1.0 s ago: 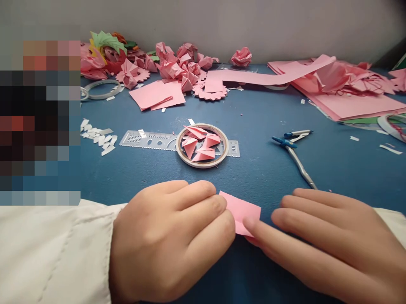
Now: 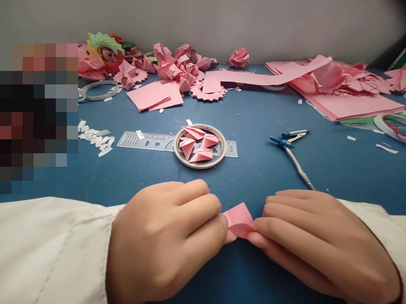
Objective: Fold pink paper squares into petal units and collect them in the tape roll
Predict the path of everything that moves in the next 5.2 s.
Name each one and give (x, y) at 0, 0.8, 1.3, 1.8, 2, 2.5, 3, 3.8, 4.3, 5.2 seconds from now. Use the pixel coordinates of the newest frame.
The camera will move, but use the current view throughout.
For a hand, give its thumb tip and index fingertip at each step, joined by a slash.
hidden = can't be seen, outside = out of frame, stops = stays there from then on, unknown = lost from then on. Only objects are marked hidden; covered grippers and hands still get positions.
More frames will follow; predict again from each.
left hand: (229, 223)/(213, 234) (239, 259)/(231, 222) (225, 241)/(228, 225) (228, 238)/(213, 239) (249, 261)/(233, 223) (255, 274)/(235, 219) (217, 247)/(221, 225) (225, 245)/(245, 232) (233, 249)/(248, 230) (240, 265)/(252, 250)
right hand: (252, 224)/(269, 248) (245, 216)/(264, 237) (243, 233)/(233, 211) (246, 227)/(233, 210) (247, 220)/(233, 206) (250, 221)/(235, 208) (264, 219)/(234, 209) (283, 221)/(236, 212) (282, 223)/(235, 209) (280, 225)/(236, 211)

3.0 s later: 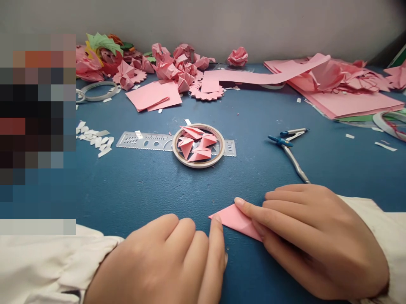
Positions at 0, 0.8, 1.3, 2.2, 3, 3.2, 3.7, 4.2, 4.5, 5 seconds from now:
small pink paper square: (236, 220) (237, 221) (236, 220) (240, 223) (238, 211) (239, 219) (241, 230) (243, 228) (242, 226) (240, 225)
left hand: (215, 245)/(219, 224) (222, 244)/(243, 230) (230, 247)/(246, 228) (238, 263)/(250, 248) (221, 211)/(215, 232) (230, 218)/(218, 243) (217, 213)/(217, 235) (250, 249)/(236, 227) (232, 217)/(224, 233) (223, 232)/(230, 222)
right hand: (262, 218)/(232, 208) (280, 219)/(234, 211) (279, 221)/(233, 208) (277, 223)/(234, 210) (261, 229)/(239, 204) (253, 226)/(237, 225) (254, 211)/(236, 212) (256, 218)/(238, 204) (253, 215)/(237, 204) (254, 220)/(237, 204)

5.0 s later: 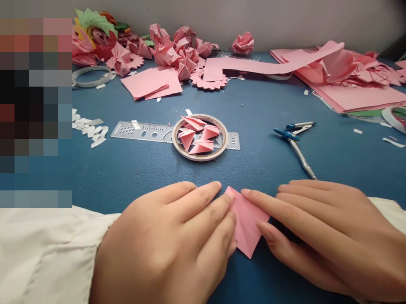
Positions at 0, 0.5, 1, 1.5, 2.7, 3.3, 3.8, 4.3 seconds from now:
left hand: (229, 230)/(232, 217) (246, 251)/(248, 218) (233, 230)/(231, 218) (232, 213)/(226, 222) (249, 235)/(225, 246) (247, 240)/(229, 239) (247, 241)/(231, 241) (248, 236)/(226, 241)
right hand: (260, 216)/(240, 199) (263, 216)/(240, 198) (248, 245)/(236, 206) (259, 235)/(226, 205) (249, 223)/(228, 206) (254, 209)/(226, 195) (260, 210)/(229, 191) (262, 209)/(231, 192)

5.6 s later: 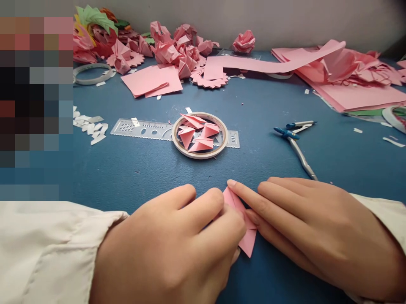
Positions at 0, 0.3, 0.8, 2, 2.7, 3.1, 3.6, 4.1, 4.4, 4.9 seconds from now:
left hand: (243, 235)/(235, 231) (252, 252)/(239, 221) (237, 228)/(233, 240) (250, 248)/(245, 230) (239, 218)/(224, 244) (230, 218)/(224, 241) (226, 216)/(224, 240) (227, 212)/(218, 248) (260, 268)/(239, 237) (238, 227)/(213, 253)
right hand: (251, 212)/(228, 187) (258, 214)/(232, 197) (259, 216)/(230, 197) (256, 216)/(232, 202) (258, 220)/(228, 187) (261, 216)/(229, 196) (288, 240)/(258, 239) (251, 279)/(254, 234) (255, 280)/(257, 236) (272, 222)/(259, 244)

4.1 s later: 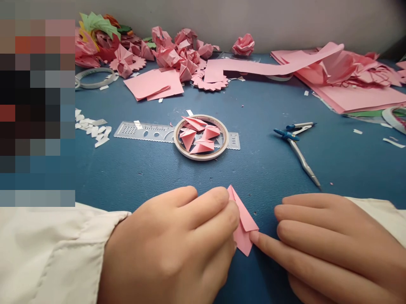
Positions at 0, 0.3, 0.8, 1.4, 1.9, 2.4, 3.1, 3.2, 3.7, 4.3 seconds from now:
left hand: (228, 212)/(219, 248) (261, 267)/(240, 237) (239, 227)/(215, 252) (254, 261)/(242, 230) (244, 240)/(237, 222) (252, 243)/(245, 221) (247, 257)/(245, 224) (252, 281)/(250, 229) (257, 294)/(253, 232) (237, 250)/(243, 235)
right hand: (252, 279)/(255, 234) (256, 280)/(258, 236) (272, 222)/(259, 244) (267, 221)/(265, 248) (267, 218)/(261, 244) (272, 219)/(256, 243) (279, 220)/(258, 240) (276, 220)/(261, 242) (275, 218)/(265, 246) (270, 214)/(264, 247)

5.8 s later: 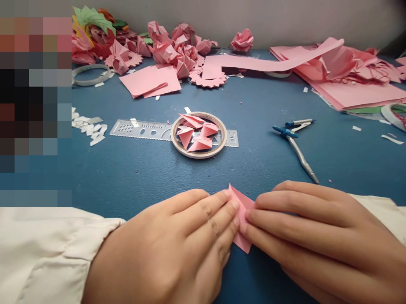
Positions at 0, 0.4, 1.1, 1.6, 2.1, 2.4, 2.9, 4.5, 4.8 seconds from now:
left hand: (232, 248)/(239, 228) (258, 282)/(260, 230) (244, 255)/(247, 218) (235, 217)/(228, 215) (236, 228)/(238, 202) (224, 212)/(232, 198) (236, 218)/(238, 193) unknown
right hand: (270, 205)/(251, 245) (253, 209)/(257, 250) (259, 211)/(255, 250) (257, 211)/(255, 247) (260, 216)/(255, 249) (253, 215)/(250, 247) (262, 216)/(254, 247) (263, 216)/(260, 251) (256, 222)/(249, 247)

